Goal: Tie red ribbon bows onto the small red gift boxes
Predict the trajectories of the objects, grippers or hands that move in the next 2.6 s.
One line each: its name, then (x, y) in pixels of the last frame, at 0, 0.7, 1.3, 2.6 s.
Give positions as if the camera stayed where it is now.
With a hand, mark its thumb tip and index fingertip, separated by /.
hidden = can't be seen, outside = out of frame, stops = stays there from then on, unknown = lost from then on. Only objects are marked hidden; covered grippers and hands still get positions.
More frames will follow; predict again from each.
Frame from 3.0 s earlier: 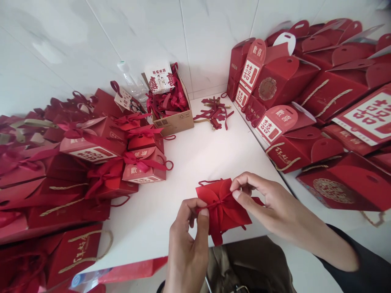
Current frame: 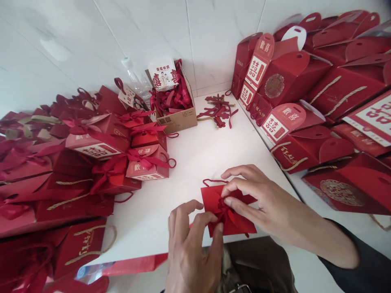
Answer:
left hand: (211, 223)/(217, 222) (211, 228)/(211, 219) (194, 227)/(203, 223) (198, 231)/(203, 217)
right hand: (226, 195)/(222, 198) (233, 201)/(230, 205) (226, 202)/(229, 207) (235, 201)/(226, 184)

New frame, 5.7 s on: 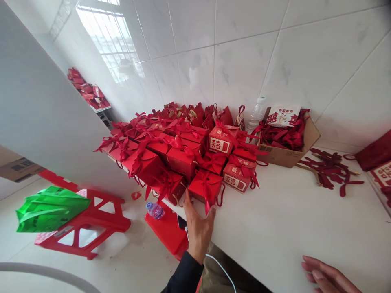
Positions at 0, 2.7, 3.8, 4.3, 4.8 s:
small red gift box with red cord handle: (206, 187) (203, 180) stops
red satin ribbon: (205, 181) (200, 174) stops
small red gift box with gold rope handle: hidden outside outside (285, 206) (285, 206)

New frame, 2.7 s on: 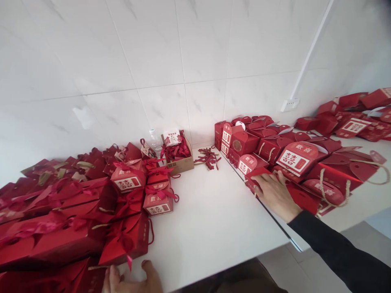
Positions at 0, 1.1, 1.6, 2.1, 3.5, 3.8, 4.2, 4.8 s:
small red gift box with gold rope handle: (258, 181) (246, 189) (205, 200) (205, 200) (205, 200) (205, 200) (207, 198) (211, 213)
red satin ribbon: hidden hidden hidden hidden (207, 151) (210, 159) (214, 172) (222, 193)
right hand: (252, 184)/(252, 178) (240, 185)/(238, 175) (200, 170)/(197, 167) (180, 160)/(181, 155) (217, 152)/(217, 153) unknown

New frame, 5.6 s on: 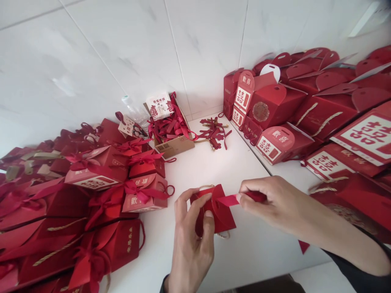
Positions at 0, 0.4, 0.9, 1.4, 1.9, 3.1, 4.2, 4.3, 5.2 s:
small red gift box with gold rope handle: (214, 211) (213, 211) (214, 213) (212, 211) (211, 213) (222, 213) (226, 218) (223, 222) (227, 218)
red satin ribbon: (233, 199) (230, 202) (281, 204) (275, 201) (270, 197) (228, 203) (212, 196) (210, 191) (207, 207)
left hand: (204, 210)/(212, 196) (205, 210)/(212, 198) (198, 207)/(203, 208) (184, 217)/(182, 206) (187, 215)/(192, 214) (192, 217)/(193, 208) (209, 208)/(216, 206) (217, 210)/(222, 209) (212, 211)/(215, 213)
right hand: (238, 198)/(255, 209) (233, 200)/(252, 207) (212, 201)/(206, 198) (206, 204)/(207, 212) (197, 209)/(199, 218) (240, 202)/(239, 205) (225, 207)/(215, 202) (220, 213)/(202, 207) (230, 213)/(234, 221)

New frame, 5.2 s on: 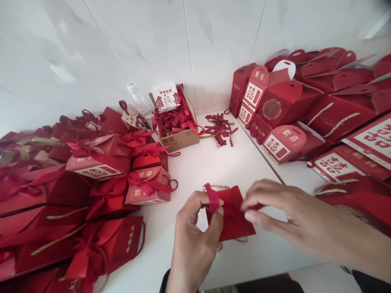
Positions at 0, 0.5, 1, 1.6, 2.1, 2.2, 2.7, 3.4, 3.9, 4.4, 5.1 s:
small red gift box with gold rope handle: (232, 214) (233, 219) (229, 215) (228, 216) (231, 218) (232, 218) (231, 219) (231, 216) (235, 220) (239, 223) (247, 232)
red satin ribbon: (216, 201) (229, 204) (224, 212) (225, 212) (227, 214) (229, 214) (229, 210) (231, 208) (233, 212) (234, 213) (221, 207)
left hand: (222, 205)/(226, 207) (220, 208)/(234, 201) (198, 219)/(205, 224) (200, 207)/(203, 200) (204, 211)/(199, 217) (198, 214)/(195, 218) (200, 198)/(198, 188) (206, 179)/(210, 175) (225, 216)/(225, 217) (225, 212)/(224, 215) (239, 209)/(244, 224)
right hand: (242, 208)/(244, 216) (228, 196)/(230, 204) unknown

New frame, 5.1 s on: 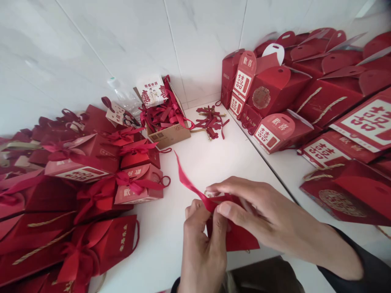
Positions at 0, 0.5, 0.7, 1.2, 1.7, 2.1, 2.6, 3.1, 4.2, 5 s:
small red gift box with gold rope handle: (233, 225) (234, 225) (233, 223) (227, 223) (229, 221) (230, 216) (227, 216) (231, 218) (242, 231) (241, 227)
red satin ribbon: (208, 202) (211, 200) (218, 200) (215, 202) (218, 200) (224, 205) (225, 209) (225, 209) (227, 204) (229, 202)
left hand: (225, 203)/(231, 217) (232, 211)/(231, 210) (221, 210)/(223, 205) (203, 201)/(194, 188) (217, 214)/(215, 195) (208, 212)/(213, 211) (203, 214)/(211, 204) (219, 201)/(222, 205) (232, 205)/(233, 229) (226, 197)/(237, 224)
right hand: (216, 207)/(206, 202) (221, 206)/(211, 198) (224, 194)/(221, 197) (223, 216)/(213, 206) (227, 205)/(222, 210) (247, 196)/(237, 197) (248, 205)/(241, 209) (238, 207)/(231, 210) (232, 200)/(224, 200) (232, 204)/(220, 195)

